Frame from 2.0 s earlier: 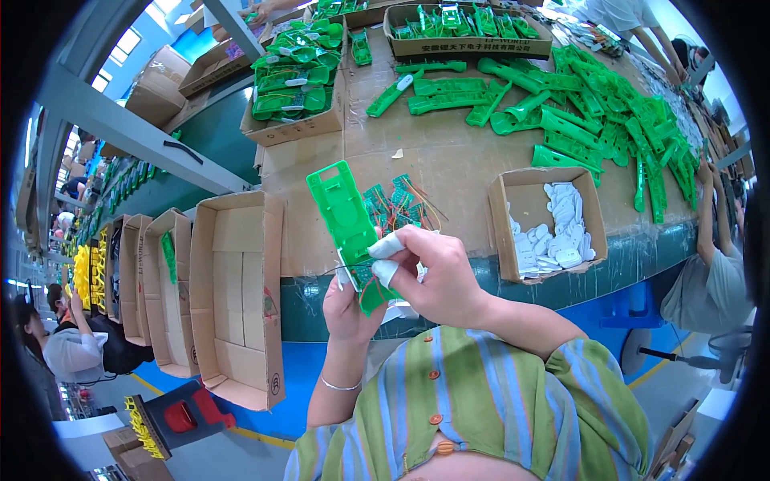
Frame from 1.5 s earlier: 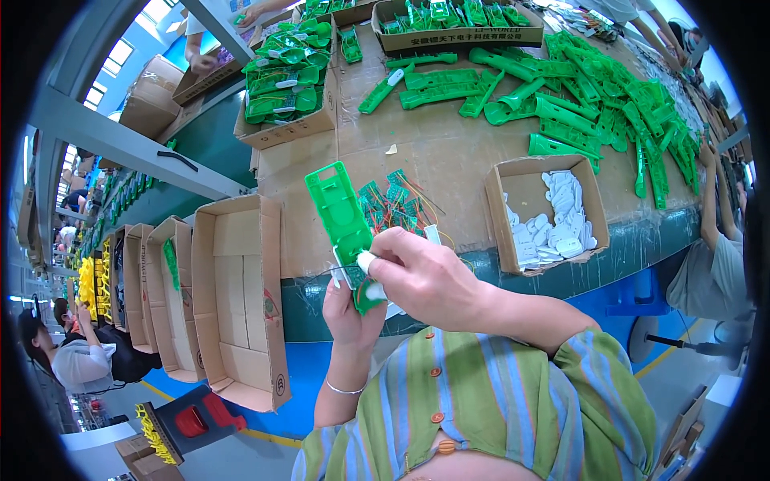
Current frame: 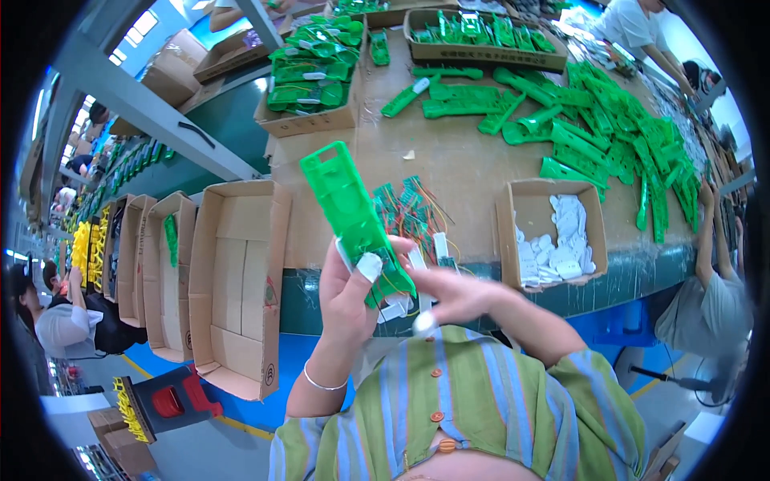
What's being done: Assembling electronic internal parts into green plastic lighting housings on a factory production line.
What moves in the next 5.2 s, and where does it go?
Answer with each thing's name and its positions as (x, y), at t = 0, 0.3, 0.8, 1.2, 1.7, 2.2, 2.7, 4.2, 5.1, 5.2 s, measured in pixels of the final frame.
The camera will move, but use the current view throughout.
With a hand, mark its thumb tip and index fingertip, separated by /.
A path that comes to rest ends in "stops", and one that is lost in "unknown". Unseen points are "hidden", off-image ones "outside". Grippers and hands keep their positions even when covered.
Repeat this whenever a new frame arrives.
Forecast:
green plastic housing: (356, 222) (338, 214) (352, 231) (350, 237) (393, 262) (393, 274) (236, 241) (239, 234) stops
green plastic housing: (461, 108) (461, 108) (461, 108) (461, 108) (461, 108) (461, 108) (461, 108) (400, 233) (398, 237) (392, 239)
circuit board with wires and white light strip: (366, 256) (380, 257) (384, 279) (385, 280) (391, 277) (390, 292) hidden hidden hidden hidden
left hand: (371, 263)/(372, 228) (357, 267)/(343, 223) (383, 283)/(368, 244) (385, 278)/(367, 252) (396, 310)/(385, 253) (397, 319)/(390, 263) (243, 249)/(230, 233) (407, 280)/(384, 222) (405, 283)/(388, 232) (403, 282)/(384, 234)
right hand: (408, 323)/(389, 288) (459, 270)/(448, 267) (392, 293)/(398, 263) (390, 293)/(395, 267) (439, 218)/(414, 184) (412, 247)/(401, 216) (492, 130)/(488, 124) (525, 225)/(517, 215) (517, 215)/(521, 209) (518, 212)/(519, 206)

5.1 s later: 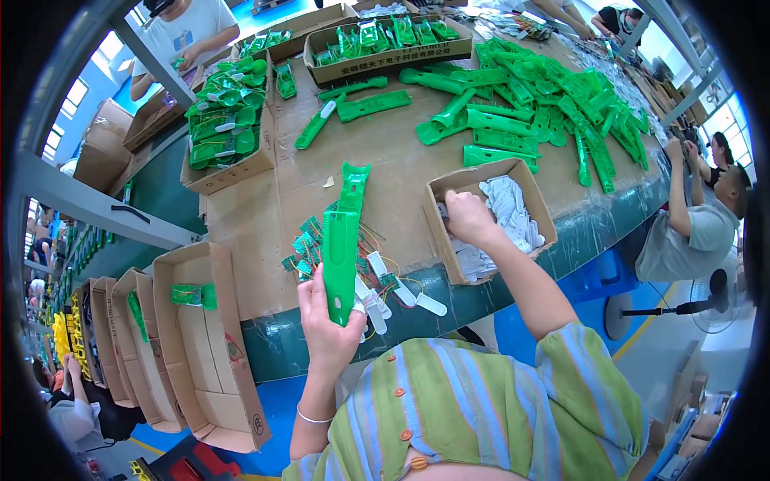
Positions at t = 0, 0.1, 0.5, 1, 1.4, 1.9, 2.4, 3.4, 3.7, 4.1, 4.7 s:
green plastic housing: (340, 265) (335, 268) (337, 269) (328, 276) (333, 281) (330, 286) (309, 290) (286, 276) (281, 278) (282, 279) (292, 272)
green plastic housing: (354, 190) (354, 190) (354, 190) (354, 190) (354, 190) (354, 190) (367, 162) stops
white plastic switch cover: hidden hidden (405, 233) (349, 290) (346, 302) (333, 303) (311, 304) (270, 309) (273, 308) (273, 312) (283, 315)
circuit board with wires and white light strip: hidden hidden hidden hidden hidden hidden hidden (280, 306) (285, 313) (285, 319) (297, 311)
left hand: (352, 309)/(322, 265) (350, 309)/(319, 267) (362, 300)/(318, 263) (350, 309)/(306, 267) (356, 320)/(312, 272) (338, 321)/(314, 278) (313, 311)/(306, 285) (260, 313)/(276, 279) (266, 320)/(280, 290) (269, 323)/(286, 292) (302, 315)/(295, 287)
right hand: (454, 212)/(456, 205) (454, 208)/(454, 202) (414, 235)/(406, 207) (359, 295)/(352, 281) (354, 308)/(354, 287) (340, 313)/(338, 292) (387, 193)/(379, 186) (296, 303)/(295, 289) (305, 308)/(291, 299) (313, 323)/(296, 310) (331, 312)/(313, 303)

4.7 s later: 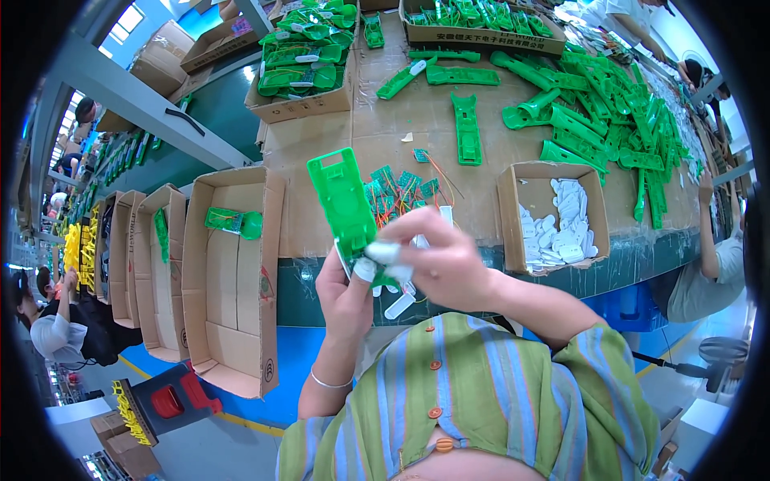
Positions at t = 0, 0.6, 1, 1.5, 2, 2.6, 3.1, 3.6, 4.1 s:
green plastic housing: (349, 216) (328, 209) (313, 208) (341, 223) (322, 230) (390, 252) (382, 267) (227, 260) (231, 274)
green plastic housing: (467, 129) (467, 129) (467, 129) (467, 129) (467, 129) (467, 129) (467, 129) (470, 119) (418, 209)
white plastic switch cover: (342, 257) (313, 242) (312, 247) (336, 263) (345, 281) (379, 292) (362, 294) hidden hidden
circuit board with wires and white light strip: (360, 256) (351, 249) (342, 248) (356, 262) (363, 273) (390, 271) (381, 291) hidden hidden
left hand: (365, 261)/(361, 230) (341, 244)/(339, 213) (321, 247)/(312, 212) (376, 267)/(360, 232) (389, 271)/(352, 241) (396, 295)/(377, 244) (397, 314)/(388, 256) (244, 265)/(219, 256) (380, 262)/(381, 210)
right hand: (397, 265)/(384, 250) (405, 307)/(392, 283) (437, 238)/(419, 215) (408, 233)/(407, 212) (384, 284)/(383, 253) (418, 214)/(390, 177) (405, 231)/(387, 198) (456, 147)/(466, 115) (504, 191)/(476, 173)

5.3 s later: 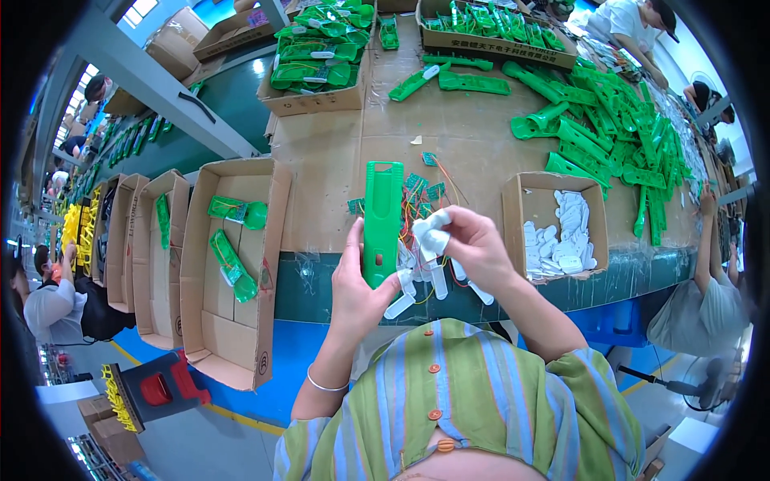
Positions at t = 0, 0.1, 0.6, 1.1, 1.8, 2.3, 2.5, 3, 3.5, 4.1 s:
green plastic housing: (383, 224) (389, 227) (379, 244) (356, 234) (350, 219) (356, 219) (354, 220) (371, 220) (346, 217) (342, 215)
white plastic switch cover: (425, 238) (410, 247) (400, 265) (370, 255) (341, 248) (350, 251) (352, 252) (363, 266) (336, 250) (339, 257)
circuit board with wires and white light strip: (430, 159) (430, 159) (430, 159) (432, 158) (354, 256) (359, 256) (361, 258) (379, 259) (356, 252) (357, 256)
left hand: (405, 274)/(358, 219) (411, 274)/(366, 219) (402, 283)/(367, 228) (365, 263)/(349, 226) (332, 257)/(356, 231) (342, 264)/(364, 234) (347, 264)/(361, 232) (384, 270)/(378, 242) (366, 256)/(366, 226) (376, 263)/(364, 226)
right hand: (430, 237)/(427, 224) (417, 248)/(415, 235) (403, 268)/(405, 259) (445, 153)/(436, 139) (387, 265)/(371, 248) (385, 278)/(379, 260) (389, 276)/(380, 261) (411, 263)/(406, 241) (411, 277)/(392, 244) (440, 208)/(443, 193)

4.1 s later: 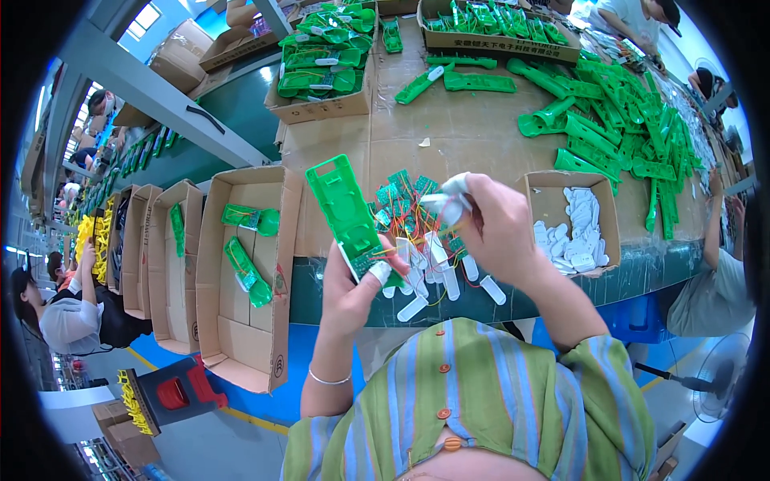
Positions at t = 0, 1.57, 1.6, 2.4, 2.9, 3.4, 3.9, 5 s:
green plastic housing: (350, 221) (400, 273) (399, 270) (350, 235) (369, 209) (232, 314) (252, 288) (252, 288)
green plastic housing: (480, 82) (480, 82) (480, 82) (480, 82) (480, 82) (484, 88) (395, 226) (394, 239)
white plastic switch cover: (348, 262) (380, 297) (378, 294) (340, 274) (356, 246) (299, 275) (253, 300) (253, 300)
circuit board with wires and white light strip: (367, 261) (401, 299) (399, 297) (362, 241) (374, 211) hidden hidden hidden
left hand: (386, 267)/(374, 231) (410, 320)/(408, 267) (409, 317)/(407, 265) (376, 283)/(361, 248) (390, 260)/(385, 221) (238, 317)/(217, 305) (353, 246)/(382, 234) (413, 280)/(387, 233)
right hand: (448, 211)/(451, 197) (435, 246)/(411, 213) (430, 242)/(407, 211) (360, 198)/(341, 176) (378, 165)/(367, 143) (487, 104)/(486, 78) (419, 223)/(400, 195) (536, 215)/(530, 209)

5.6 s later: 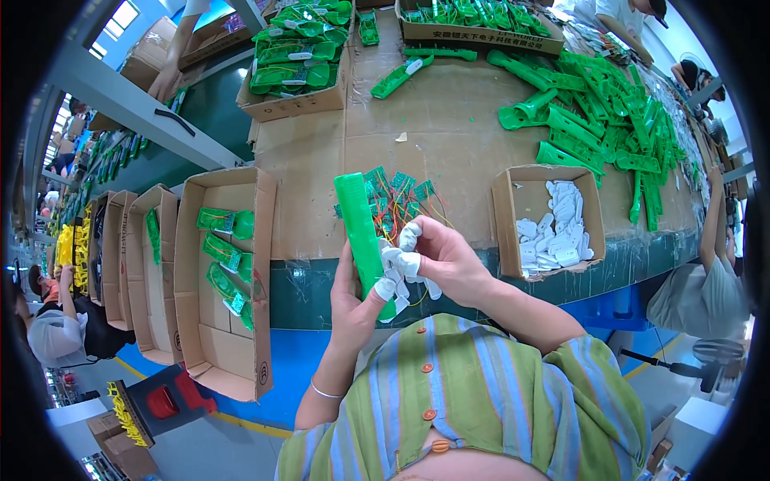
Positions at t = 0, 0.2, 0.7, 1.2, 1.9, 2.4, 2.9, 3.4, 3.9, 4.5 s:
green plastic housing: (363, 243) (366, 244) (329, 242) (310, 214) (346, 213) (336, 214) (349, 216) (355, 217) (331, 219) (324, 199)
white plastic switch cover: (390, 261) (387, 263) (343, 260) (328, 242) (335, 250) (328, 248) (340, 255) (343, 270) (317, 257) (326, 247)
circuit board with wires and white light strip: (423, 190) (423, 190) (425, 190) (407, 205) (355, 253) (348, 255) (357, 257) (370, 266) (346, 255) (356, 239)
left hand: (391, 282)/(358, 233) (395, 283)/(359, 233) (355, 274)/(340, 241) (341, 245)/(336, 202) (321, 260)/(345, 223) (318, 261)/(346, 229) (330, 267)/(351, 237) (372, 278)/(362, 239) (352, 259)/(348, 227) (338, 247)/(323, 210)
right hand: (400, 261)/(403, 244) (394, 270)/(395, 251) (442, 175)/(435, 165) (422, 204)/(421, 183) (376, 252)/(375, 235) (377, 258)/(367, 242) (383, 287)/(377, 269) (405, 264)/(396, 242) (398, 296)/(369, 245) (433, 212)/(431, 192)

